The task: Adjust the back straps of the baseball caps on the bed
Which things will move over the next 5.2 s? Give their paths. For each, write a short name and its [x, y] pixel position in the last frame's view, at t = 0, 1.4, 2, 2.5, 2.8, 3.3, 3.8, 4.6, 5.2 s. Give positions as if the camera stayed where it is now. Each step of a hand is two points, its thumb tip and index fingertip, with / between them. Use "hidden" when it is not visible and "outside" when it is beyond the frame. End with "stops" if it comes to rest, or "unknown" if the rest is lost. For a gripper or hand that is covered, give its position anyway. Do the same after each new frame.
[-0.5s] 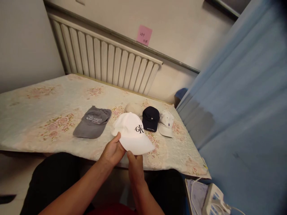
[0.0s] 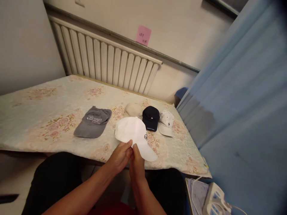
white CK baseball cap: [134, 136] [138, 135] [133, 130] [130, 132] [130, 132] [129, 132] [131, 133] [127, 131] [124, 129]
left hand: [135, 140]/[138, 134] [117, 130]/[125, 125] [118, 129]/[121, 122] [118, 132]/[121, 127] [117, 131]/[119, 127] [117, 133]/[120, 129] [115, 128]/[122, 129] [111, 127]/[111, 125] [109, 125]/[111, 123]
right hand: [136, 145]/[139, 138] [140, 142]/[141, 136] [133, 135]/[138, 130] [122, 136]/[130, 130] [125, 134]/[127, 129] [116, 135]/[125, 128] [125, 135]/[132, 129] [123, 139]/[130, 132] [125, 139]/[133, 131]

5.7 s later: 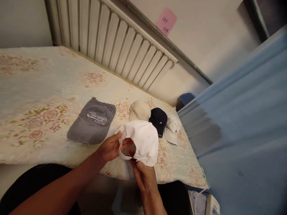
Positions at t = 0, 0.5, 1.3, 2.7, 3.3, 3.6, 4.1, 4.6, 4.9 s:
white CK baseball cap: [141, 141] [143, 136] [142, 132] [165, 143] [169, 145] [170, 146] [167, 146] [166, 147] [166, 148]
left hand: [123, 132]/[129, 129] [121, 131]/[127, 126] [138, 148]/[139, 146] [166, 161]/[163, 152] [170, 165]/[166, 156] [169, 165]/[166, 158] [166, 165]/[165, 160] [165, 166]/[165, 161] [167, 168]/[165, 163]
right hand: [138, 161]/[143, 143] [149, 150]/[149, 142] [148, 146]/[144, 143] [171, 173]/[169, 177] [174, 165]/[174, 166] [173, 166]/[173, 167] [170, 165]/[168, 163] [169, 167]/[167, 165] [166, 167]/[167, 167]

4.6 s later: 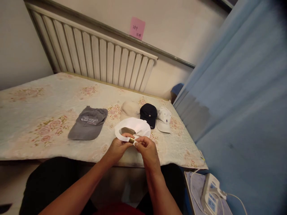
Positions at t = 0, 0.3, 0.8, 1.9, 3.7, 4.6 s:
white CK baseball cap: [134, 129] [134, 130] [134, 129] [132, 132] [136, 126] [140, 135]
left hand: [134, 143]/[134, 139] [134, 144]/[133, 140] [133, 143]/[132, 136] [132, 140]/[130, 142] [142, 135]/[139, 128] [129, 138]/[126, 129]
right hand: [136, 143]/[135, 142] [135, 144]/[136, 144] [135, 144]/[135, 144] [136, 147]/[135, 147] [139, 135]/[132, 130] [151, 135]/[148, 128]

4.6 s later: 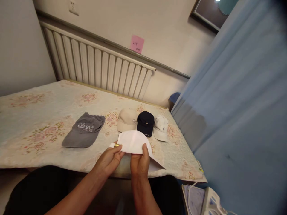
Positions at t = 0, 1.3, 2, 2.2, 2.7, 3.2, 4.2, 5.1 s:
white CK baseball cap: [135, 144] [136, 137] [135, 136] [138, 141] [133, 161] [140, 146] [138, 143] [140, 143]
left hand: [123, 147]/[121, 137] [120, 143]/[122, 135] [121, 141]/[123, 134] [121, 142]/[125, 136] [119, 146]/[126, 143] [119, 147]/[126, 142] [115, 151]/[118, 145] [118, 151]/[121, 146]
right hand: [146, 143]/[144, 136] [143, 146]/[151, 141] [148, 154]/[147, 136] [170, 150]/[150, 138] [155, 148]/[143, 144] [156, 146]/[149, 140] [169, 146]/[162, 139] [166, 147]/[160, 138]

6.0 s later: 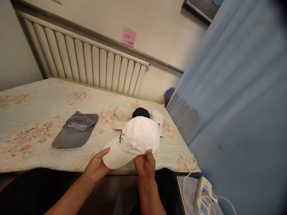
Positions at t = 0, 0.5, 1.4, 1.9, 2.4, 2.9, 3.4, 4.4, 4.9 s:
white CK baseball cap: [134, 140] [122, 133] [125, 143] [128, 146] [129, 147] [125, 149] [124, 157] [121, 169] [121, 168]
left hand: [113, 149]/[116, 144] [113, 147]/[111, 136] [111, 139]/[119, 137] [113, 133]/[123, 131] [116, 136]/[127, 135] [111, 137]/[122, 135] [105, 138]/[117, 135] [102, 145]/[108, 144] [105, 137]/[107, 137]
right hand: [151, 148]/[148, 134] [128, 151]/[126, 144] [136, 154]/[136, 146] [137, 154]/[138, 149] [140, 152]/[139, 148] [138, 157]/[138, 149] [142, 160]/[141, 151] [147, 164]/[144, 156] [148, 164]/[145, 156]

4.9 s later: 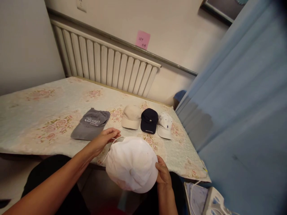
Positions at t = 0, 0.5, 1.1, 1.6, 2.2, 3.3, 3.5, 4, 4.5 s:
white CK baseball cap: [132, 164] [130, 165] [129, 158] [130, 149] [132, 159] [138, 154] [139, 152] [138, 151] [133, 143]
left hand: [118, 133]/[120, 133] [122, 144]/[122, 144] [110, 131]/[109, 132] [122, 143]/[128, 143] [121, 142]/[132, 145] [124, 148]/[131, 145] [127, 152]/[131, 145] [125, 150]/[129, 142] [123, 146]/[125, 138]
right hand: [157, 163]/[154, 156] [155, 164]/[153, 156] [153, 159]/[152, 152] [146, 158]/[145, 149] [149, 158]/[144, 149] [154, 151]/[149, 145] [156, 150]/[150, 145] [159, 150]/[155, 146] [141, 153]/[141, 146]

